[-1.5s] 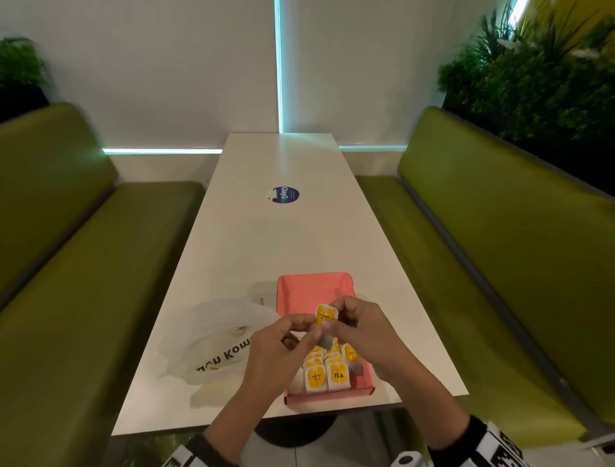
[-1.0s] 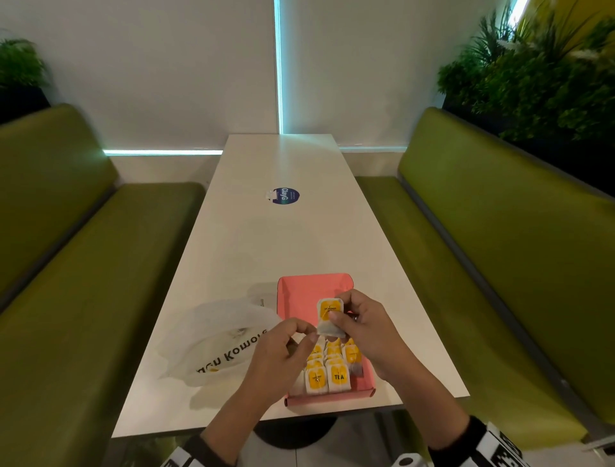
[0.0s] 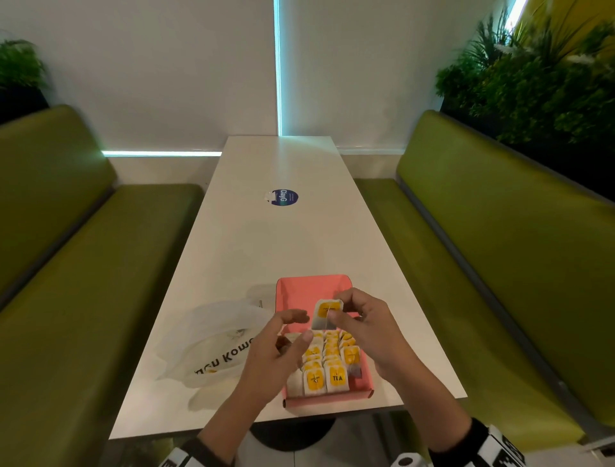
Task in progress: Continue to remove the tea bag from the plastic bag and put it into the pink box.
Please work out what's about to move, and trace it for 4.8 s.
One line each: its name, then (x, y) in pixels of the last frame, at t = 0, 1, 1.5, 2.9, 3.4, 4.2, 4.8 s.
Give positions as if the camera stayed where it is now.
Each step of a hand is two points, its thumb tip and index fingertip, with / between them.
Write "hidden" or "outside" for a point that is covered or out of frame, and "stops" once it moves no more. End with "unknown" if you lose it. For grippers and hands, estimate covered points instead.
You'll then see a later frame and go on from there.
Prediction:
tea bag with yellow tag: (328, 313) (358, 362) hidden hidden hidden hidden hidden
tea bag with yellow tag: hidden hidden hidden hidden hidden (303, 357) (312, 334)
left hand: (311, 332)/(308, 317) (318, 392)/(320, 384) (319, 392)/(321, 385) (319, 391)/(320, 386) (319, 390)/(321, 386) (297, 348)/(302, 320) (296, 323)/(308, 312)
right hand: (328, 313)/(328, 311) (364, 363)/(359, 356) (355, 353)/(350, 353) (356, 370)/(353, 373) (347, 372)/(342, 362) (332, 347)/(328, 343) (322, 325)/(323, 327)

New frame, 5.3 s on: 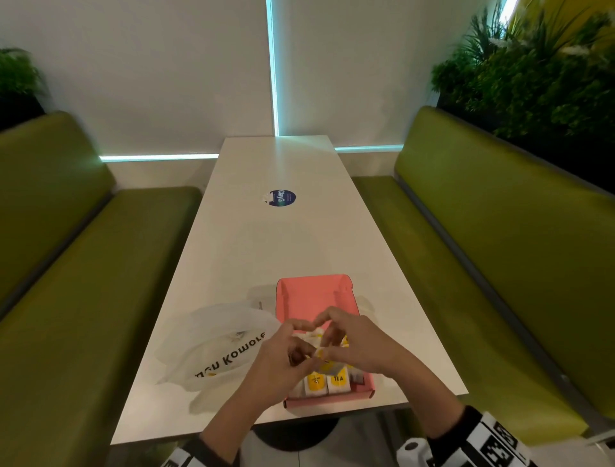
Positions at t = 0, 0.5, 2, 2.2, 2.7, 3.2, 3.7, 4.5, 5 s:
tea bag with yellow tag: (327, 360) (318, 329) (330, 333) (331, 329) (332, 312) (324, 298) (332, 292) (334, 335) (356, 365)
left hand: (323, 360)/(317, 330) (302, 328)/(300, 311) (327, 349)/(323, 317) (315, 339)/(319, 324) (326, 344)/(328, 336) (329, 343)/(335, 311) (320, 339)/(332, 328) (335, 344)/(337, 344) (318, 397)/(322, 382)
right hand: (318, 352)/(310, 325) (319, 339)/(322, 336) (329, 324)/(331, 326) (329, 322)/(330, 325) (331, 300)/(329, 306) (327, 290)/(328, 291) (339, 284)/(334, 284) (325, 345)/(324, 331) (357, 359)/(352, 358)

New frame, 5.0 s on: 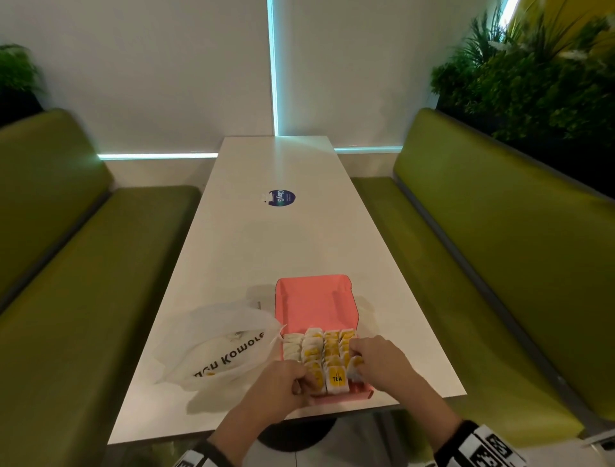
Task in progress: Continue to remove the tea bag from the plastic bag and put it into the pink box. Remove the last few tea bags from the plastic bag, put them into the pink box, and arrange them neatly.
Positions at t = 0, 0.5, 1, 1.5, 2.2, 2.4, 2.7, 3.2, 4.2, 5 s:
white plastic bag with black lettering: (217, 343) (217, 343) (217, 343) (217, 343) (217, 343) (217, 343) (228, 340) (217, 335) (208, 353) (207, 344)
left hand: (317, 398)/(321, 383) (315, 388)/(316, 379) (313, 394)/(318, 389) (315, 394)/(320, 391) (311, 393)/(319, 391) (309, 397)/(317, 387) (214, 361)/(224, 354) (208, 376)/(198, 340) (189, 334)/(184, 352) (175, 385)/(180, 339)
right hand: (356, 359)/(351, 359) (357, 360)/(350, 359) (361, 345)/(348, 337) (350, 368)/(347, 370) (349, 373)/(347, 370) (349, 366)/(345, 362) (308, 351)/(308, 358) (235, 381)/(233, 346) (231, 359)/(229, 359) (228, 368)/(193, 353)

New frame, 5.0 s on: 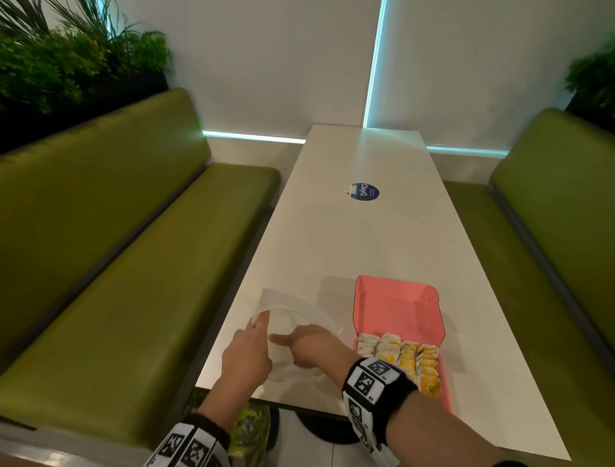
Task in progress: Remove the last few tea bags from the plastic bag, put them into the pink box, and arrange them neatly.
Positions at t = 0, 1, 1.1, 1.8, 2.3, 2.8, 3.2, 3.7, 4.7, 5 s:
white plastic bag with black lettering: (290, 323) (336, 335) (327, 333) (331, 340) stops
tea bag with yellow tag: hidden (394, 336) (414, 337) (423, 346) (417, 347) (426, 343) (414, 344) (429, 337) (427, 356) (416, 343)
tea bag with yellow tag: hidden hidden hidden (406, 338) (394, 323) (382, 324) (375, 338) (368, 336) hidden hidden
left hand: (257, 353)/(265, 312) (338, 323)/(341, 294) (334, 348)/(333, 323) (422, 348)/(430, 317) (395, 329)/(398, 324) (397, 321)/(389, 331) (404, 349)/(389, 342) (388, 320)/(388, 336) (418, 352)/(421, 353) (413, 338)/(413, 353)
right hand: (302, 350)/(271, 327) (377, 338)/(373, 334) (394, 338)/(391, 334) (395, 354)/(399, 320) (414, 360)/(409, 329) (419, 329)/(419, 296) (421, 355)/(420, 303) (431, 348)/(429, 345) (425, 365)/(430, 348) (425, 349)/(442, 340)

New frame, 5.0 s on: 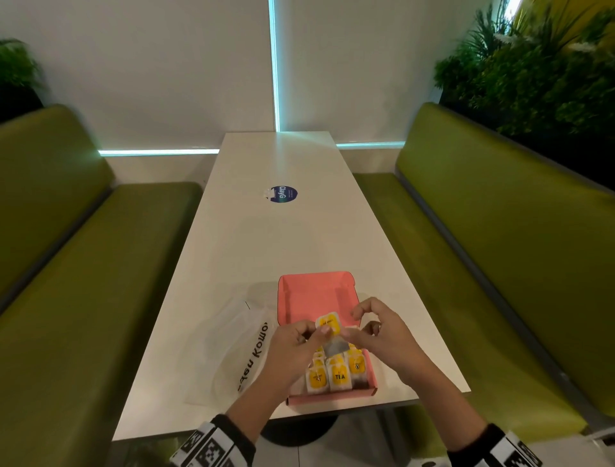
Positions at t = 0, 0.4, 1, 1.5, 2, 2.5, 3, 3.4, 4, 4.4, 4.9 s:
tea bag with yellow tag: (331, 328) (324, 330) (326, 329) (323, 327) (337, 332) (359, 366) (356, 378) (350, 380) (351, 377) (351, 375) (353, 371)
tea bag with yellow tag: hidden hidden hidden hidden hidden hidden hidden hidden hidden (314, 346) (314, 331)
left hand: (328, 325)/(328, 339) (321, 323)/(321, 334) (328, 330)/(330, 322) (318, 321)/(320, 323) (332, 325)/(333, 329) (348, 373)/(330, 361) (337, 373)/(331, 362) (345, 374)/(331, 358) (336, 369)/(327, 359) (307, 314)/(322, 315) (312, 328)/(314, 323)
right hand: (338, 332)/(351, 320) (342, 329)/(345, 335) (333, 324)/(335, 318) (330, 341)/(334, 340) (328, 348)/(330, 332) (355, 368)/(353, 360) (361, 377)/(352, 374) (356, 368)/(352, 363) (349, 367)/(348, 364) (332, 348)/(330, 347) (323, 325)/(326, 315)

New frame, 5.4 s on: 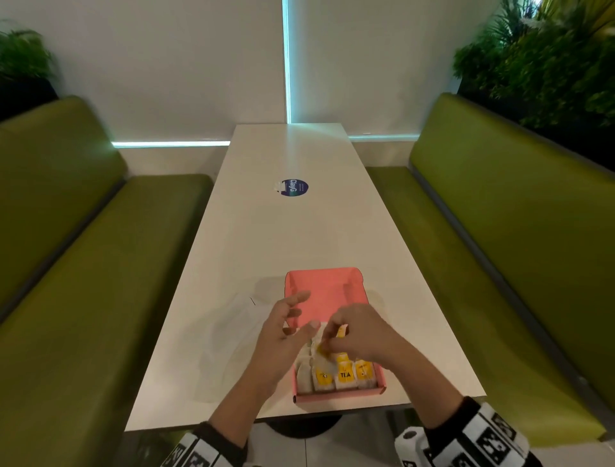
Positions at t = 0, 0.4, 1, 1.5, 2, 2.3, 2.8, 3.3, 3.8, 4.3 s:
tea bag with yellow tag: (325, 345) (326, 344) (318, 334) (326, 332) (327, 324) (326, 323) (319, 323) (328, 331) (326, 327) (333, 331)
left hand: (314, 321)/(310, 295) (322, 341)/(327, 336) (315, 323)/(316, 329) (320, 329)/(323, 321) (319, 326)/(321, 318) (316, 320)/(320, 319) (311, 320)/(317, 324) (320, 327)/(330, 330) (320, 324)/(327, 326) (341, 341)/(337, 323)
right hand: (320, 344)/(323, 342) (322, 343)/(330, 315) (337, 328)/(337, 332) (327, 339)/(329, 341) (323, 333)/(324, 321) (325, 341)/(327, 327) (324, 346)/(322, 334) (335, 315)/(328, 327) (329, 333)/(326, 329) (333, 333)/(341, 295)

